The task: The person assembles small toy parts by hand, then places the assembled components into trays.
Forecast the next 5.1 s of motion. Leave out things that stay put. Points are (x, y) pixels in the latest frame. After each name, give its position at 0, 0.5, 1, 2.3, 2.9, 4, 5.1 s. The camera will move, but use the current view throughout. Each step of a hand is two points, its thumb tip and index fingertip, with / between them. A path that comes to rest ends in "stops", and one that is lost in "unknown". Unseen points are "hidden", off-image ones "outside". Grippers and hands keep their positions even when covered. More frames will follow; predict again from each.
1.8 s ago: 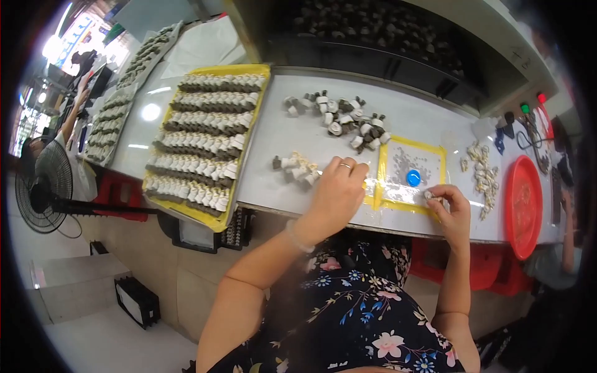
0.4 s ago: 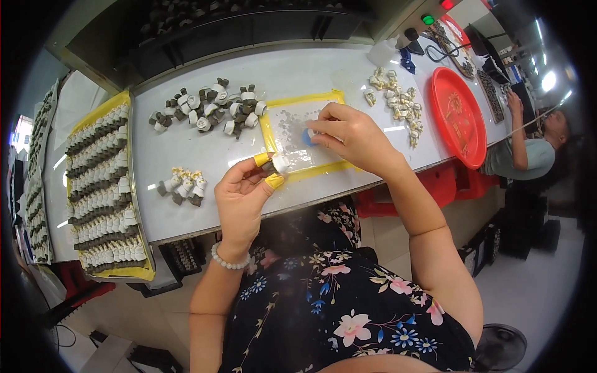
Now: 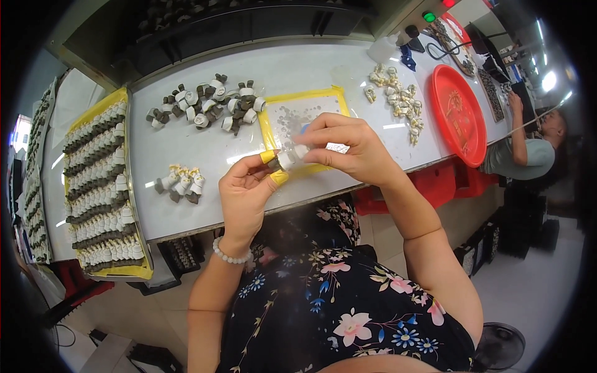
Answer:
white and brown figurine with gold trim: (181, 185) (181, 185) (181, 185) (181, 185) (176, 185) (175, 179) (168, 184)
white and brown figurine with gold trim: (196, 187) (196, 187) (196, 187) (196, 187) (191, 192) (185, 184) (178, 189)
white and brown figurine legs: (282, 160) (285, 167) (260, 192) (211, 192) (204, 204) (194, 203) (193, 206)
white and gold figurine top: (301, 151) (298, 160) (267, 182) (212, 179) (209, 190) (201, 192) (201, 194)
left hand: (280, 175)/(272, 153) (283, 178)/(278, 161) (258, 205)/(252, 191) (216, 202)/(201, 193) (210, 209)/(185, 197) (180, 198)/(171, 188) (190, 215)/(175, 201)
right hand: (309, 159)/(297, 140) (305, 169)/(294, 152) (344, 131)/(340, 116) (368, 98)/(369, 86) stops

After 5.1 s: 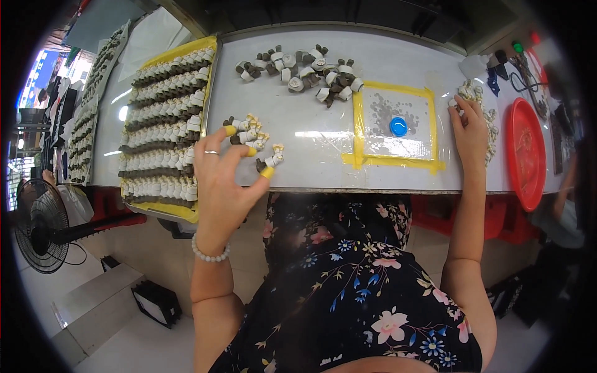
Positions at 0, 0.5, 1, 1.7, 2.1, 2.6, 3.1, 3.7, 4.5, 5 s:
white and brown figurine with gold trim: (239, 124) (238, 122) (240, 110) hidden hidden (231, 96) stops
white and brown figurine with gold trim: (246, 135) (245, 134) (244, 120) hidden hidden (242, 99) stops
white and brown figurine with gold trim: (257, 144) (251, 144) (249, 130) hidden hidden (253, 103) stops
white and brown figurine legs: (265, 164) (251, 162) (253, 143) (257, 114) stops
white and gold figurine top: (276, 155) (264, 155) (262, 134) (265, 103) stops
white and brown figurine legs: hidden hidden hidden hidden hidden (302, 114) (311, 138) (315, 144) (339, 148) (367, 153)
white and gold figurine top: (453, 104) (454, 102) (452, 102) (456, 102) (454, 104) (437, 126) (423, 126) (403, 124) (406, 122) (401, 137)
left hand: (258, 172)/(247, 154) (254, 171)/(236, 142) (255, 146)/(235, 120) (246, 91)/(237, 66) (275, 80)/(276, 59) (298, 128)/(294, 103) (303, 155)/(301, 136) (309, 157)/(302, 135) (330, 166)/(327, 139) (348, 155)/(357, 141)
right hand: (453, 110)/(457, 99) (452, 109)/(456, 97) (453, 110)/(456, 99) (452, 108)/(456, 95) (450, 111)/(453, 97) (437, 134)/(434, 118) (426, 135)/(421, 120) (410, 131)/(402, 118) (407, 131)/(403, 113) (403, 146)/(397, 126)

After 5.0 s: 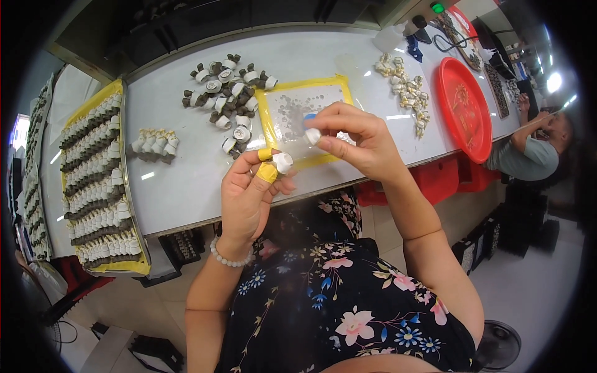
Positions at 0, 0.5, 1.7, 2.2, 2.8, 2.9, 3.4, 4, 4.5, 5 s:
white and brown figurine legs: (281, 163) (285, 163) (172, 184) stops
white and gold figurine top: (314, 136) (297, 156) (172, 170) stops
white and brown figurine legs: hidden (233, 146) (233, 146) (226, 158) (261, 156) (262, 159) (268, 164) (284, 157) (288, 156) (285, 167)
white and gold figurine top: hidden hidden (396, 94) (364, 104) (339, 125) (337, 131) (329, 123) (318, 121) (304, 147) (293, 162)
left hand: (266, 168)/(273, 151) (274, 169)/(274, 155) (190, 187)/(166, 181) (228, 174)/(223, 152) (253, 176)/(252, 146) (253, 179)/(252, 148) (252, 169)/(260, 147) (276, 169)/(272, 144) (282, 168)/(280, 149) (278, 180)/(274, 164)
right hand: (320, 143)/(309, 124) (309, 165)/(296, 145) (394, 97)/(396, 91) (365, 110)/(363, 94) (342, 133)/(340, 116) (341, 137)/(336, 121) (337, 132)/(330, 115) (325, 128)/(318, 114) (314, 155)/(305, 136) (310, 166)/(299, 149)

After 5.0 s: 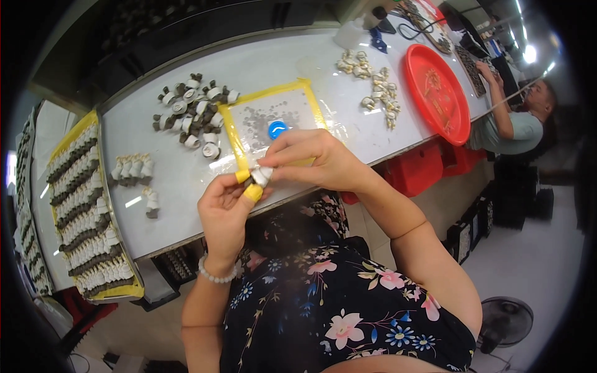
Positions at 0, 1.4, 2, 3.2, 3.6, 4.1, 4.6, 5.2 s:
white and brown figurine legs: (257, 177) (162, 205) stops
white and gold figurine top: (266, 172) (162, 191) stops
white and brown figurine legs: (211, 150) (218, 154) (226, 165) (249, 180) (251, 173) (254, 173) (260, 183) (189, 204)
white and gold figurine top: hidden (332, 122) (286, 126) (282, 126) (277, 132) (263, 163) (270, 175) (188, 190)
left hand: (252, 191)/(247, 176) (224, 167)/(217, 146) (228, 180)/(215, 162) (251, 186)/(247, 161) (244, 181)/(244, 164) (247, 181)/(246, 166) (251, 194)/(241, 182) (193, 212)/(182, 210)
right hand: (281, 174)/(268, 158) (340, 127)/(335, 114) (292, 132)/(285, 121) (292, 131)/(284, 116) (289, 139)/(279, 123) (276, 171)/(263, 154) (287, 172)/(275, 156) (362, 76)/(363, 67)

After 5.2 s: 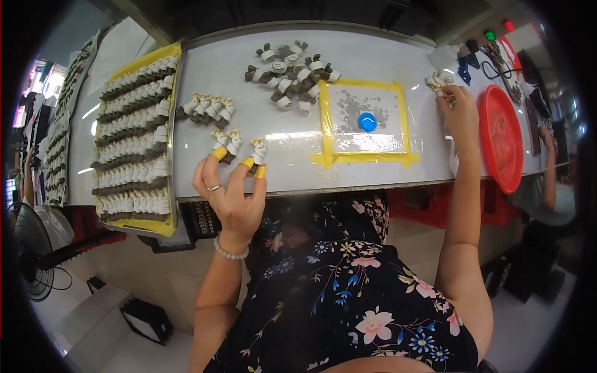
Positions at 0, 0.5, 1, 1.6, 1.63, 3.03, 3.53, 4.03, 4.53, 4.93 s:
white and brown figurine legs: (257, 161) (249, 159) (241, 156) stops
white and gold figurine top: (259, 147) (253, 145) (247, 142) stops
white and brown figurine legs: (305, 106) (305, 106) (307, 124) (318, 147) (318, 146) (339, 162) (260, 161) stops
white and gold figurine top: (442, 93) (423, 109) (396, 129) (368, 120) (367, 120) (353, 158) (263, 148) stops
white and brown figurine legs: hidden hidden hidden (282, 101) (282, 101) (282, 101) (282, 101) (281, 104) (302, 122) (318, 136)
white and gold figurine top: hidden hidden hidden hidden hidden hidden (450, 120) (403, 119) (401, 134) (388, 128)
left hand: (255, 171)/(245, 165) (269, 155)/(255, 140) (294, 138)/(302, 118) (308, 162)/(313, 139) (307, 161)/(312, 138) (328, 173)/(320, 158) (257, 172)/(249, 165) (277, 130)/(276, 105) (292, 135)/(298, 120) (309, 152)/(314, 130)
right hand: (442, 98)/(445, 90) (427, 116)/(425, 102) (403, 135)/(396, 118) (374, 126)/(367, 112) (374, 126)/(367, 112) (366, 161)/(358, 139) (451, 126)/(451, 115) (407, 124)/(409, 113) (409, 140)/(408, 129) (396, 134)/(395, 120)

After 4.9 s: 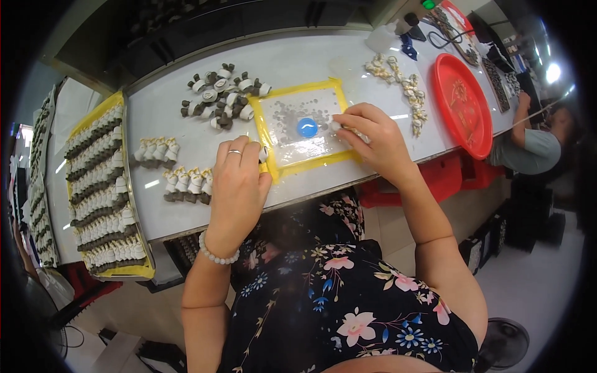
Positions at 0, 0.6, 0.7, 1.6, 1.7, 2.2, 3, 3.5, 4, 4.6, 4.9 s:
white and brown figurine legs: (262, 154) (279, 166) (277, 165) (293, 172) (283, 167) (224, 144) (226, 149) stops
white and gold figurine top: (336, 126) (309, 125) (313, 124) (302, 165) (290, 156) (230, 137) (234, 139) stops
white and brown figurine legs: hidden hidden hidden (223, 121) (223, 121) (223, 121) (232, 142) (262, 174) (264, 173) stops
white and gold figurine top: hidden hidden hidden hidden hidden hidden (356, 107) (339, 117) (309, 125) (316, 122) (315, 121)
left hand: (258, 171)/(256, 148) (267, 173)/(275, 151) (262, 168)/(272, 148) (288, 180)/(283, 166) (280, 179)/(274, 164) (215, 154)/(207, 137) (230, 161)/(220, 145) (263, 192)/(257, 170) (258, 188)/(259, 168) (266, 185)/(260, 162) (262, 184)/(261, 163)
right hand: (343, 131)/(339, 117) (318, 130)/(310, 119) (319, 131)/(313, 117) (310, 175)/(297, 156) (314, 167)/(303, 145) (395, 98)/(394, 84) (362, 114)/(355, 100) (347, 124)/(340, 109) (321, 127)/(308, 119) (325, 129)/(313, 115) (325, 129)/(314, 114)

